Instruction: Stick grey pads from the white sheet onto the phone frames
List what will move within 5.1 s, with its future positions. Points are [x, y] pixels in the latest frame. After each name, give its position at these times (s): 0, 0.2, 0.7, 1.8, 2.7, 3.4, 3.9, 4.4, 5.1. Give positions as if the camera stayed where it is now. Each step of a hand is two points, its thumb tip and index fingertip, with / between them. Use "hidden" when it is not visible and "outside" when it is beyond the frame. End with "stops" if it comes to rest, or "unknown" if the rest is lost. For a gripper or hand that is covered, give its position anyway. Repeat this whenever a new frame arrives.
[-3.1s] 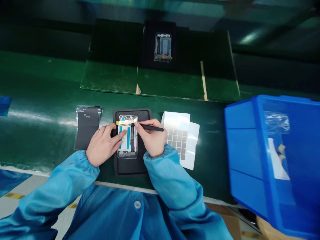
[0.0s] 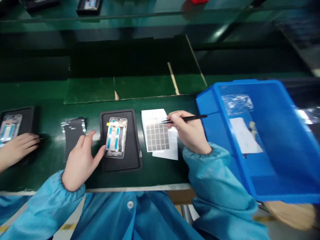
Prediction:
black tweezers: [186, 119] [182, 125] [172, 118] [173, 120] [158, 131] [138, 133] [141, 131] [131, 128] [128, 127]
small grey pad: hidden hidden hidden hidden [135, 136] [118, 137] [121, 133] [115, 130] [113, 129]
left hand: [106, 144]/[99, 131] [142, 130]/[142, 122] [153, 128]/[155, 117] [154, 127]/[155, 117] [134, 136]/[132, 137] [118, 137]/[118, 140] [109, 135]/[106, 140] [109, 138]/[107, 144] [109, 138]/[108, 138]
right hand: [172, 113]/[170, 121] [171, 125]/[171, 123] [162, 119]/[164, 117] [161, 120]/[163, 118] [143, 132]/[148, 130] [127, 134]/[130, 132] [129, 129]/[133, 130] [118, 128]/[123, 129] [117, 128]/[120, 128]

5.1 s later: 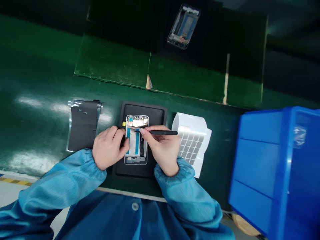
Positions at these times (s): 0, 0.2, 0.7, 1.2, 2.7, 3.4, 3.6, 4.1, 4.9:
black tweezers: [158, 132] [158, 132] [158, 132] [157, 133] [162, 132] [162, 131] [162, 132] [162, 131] [168, 134]
left hand: [126, 137]/[124, 135] [126, 137]/[123, 135] [126, 137]/[124, 135] [126, 137]/[124, 135] [125, 139]/[133, 129] [127, 148]/[130, 134] [130, 145]/[132, 130] [130, 144]/[134, 129] [117, 147]/[114, 131]
right hand: [142, 129]/[146, 129] [141, 129]/[145, 129] [141, 129]/[145, 129] [142, 130]/[145, 129] [147, 129]/[150, 128] [148, 129]/[151, 127] [148, 129]/[151, 128] [148, 129]/[151, 127] [152, 129]/[156, 128]

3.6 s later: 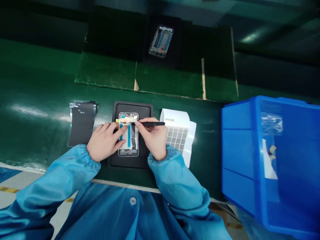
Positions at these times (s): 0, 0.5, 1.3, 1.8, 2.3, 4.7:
black tweezers: [149, 124] [148, 124] [152, 124] [168, 136] [174, 128] hidden
black tray with phone frame: [131, 135] [131, 135] [131, 135] [122, 135] [24, 109] [29, 108]
left hand: [124, 139]/[125, 126] [123, 138]/[127, 125] [112, 140]/[109, 127] [98, 138]/[99, 124] outside [106, 130]/[104, 121]
right hand: [136, 122]/[139, 122] [137, 122]/[139, 121] [139, 121]/[143, 121] [153, 131]/[156, 131] [160, 125]/[161, 125] unknown

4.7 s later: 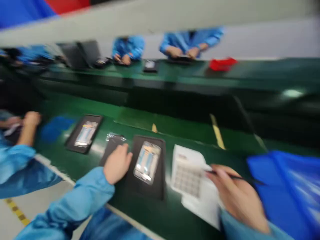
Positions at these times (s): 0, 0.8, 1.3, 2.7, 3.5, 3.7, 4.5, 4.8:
black tweezers: hidden [205, 166] [204, 167] [218, 170] hidden hidden [168, 170] [165, 170]
small grey pad: hidden hidden hidden hidden [151, 167] [150, 170] [144, 167] [144, 168]
left hand: [131, 156]/[130, 150] [182, 165]/[184, 156] [182, 166]/[186, 157] [185, 166]/[186, 156] [153, 165]/[151, 160] [148, 166]/[146, 166] [143, 166]/[141, 168] [144, 167]/[141, 169]

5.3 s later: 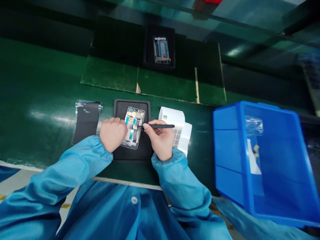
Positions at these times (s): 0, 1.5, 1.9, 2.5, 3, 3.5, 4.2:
black tweezers: [157, 126] [146, 121] [147, 121] [146, 121] [145, 122] [145, 122] [149, 120]
small grey pad: [135, 127] [130, 122] stops
left hand: [124, 125]/[120, 129] [124, 130]/[121, 133] [124, 130]/[120, 133] [124, 130]/[121, 132] [125, 131]/[127, 124] stops
right hand: [144, 124]/[149, 123] [135, 121]/[139, 121] [135, 121]/[139, 121] [135, 122]/[139, 121] [134, 122]/[138, 121] [134, 122]/[138, 121] [138, 119]/[141, 119]

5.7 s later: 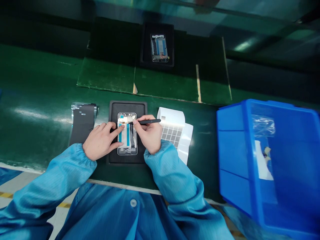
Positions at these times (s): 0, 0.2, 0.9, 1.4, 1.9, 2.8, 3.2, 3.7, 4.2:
black tweezers: [145, 122] [146, 122] [157, 67] [138, 59] [175, 91] [218, 130] [189, 118] [182, 119] [182, 120]
black tray with phone frame: [127, 133] [127, 133] [51, 112] [31, 113] [25, 112] stops
black tray with phone frame: [158, 46] [158, 46] [158, 46] [159, 50] [140, 76] [127, 134] stops
left hand: [120, 142]/[122, 126] [115, 141]/[117, 131] [26, 114]/[24, 113] [30, 109]/[30, 104] [100, 97]/[99, 74] [135, 169]/[139, 162] [162, 123]/[164, 114] [160, 125]/[163, 114] [160, 125]/[163, 115]
right hand: [134, 121]/[138, 121] [135, 120]/[139, 120] [151, 74]/[152, 73] [140, 68]/[143, 64] [164, 96]/[162, 91] [203, 124]/[197, 126] [178, 119]/[179, 116] [171, 118]/[172, 117] [170, 119]/[172, 118]

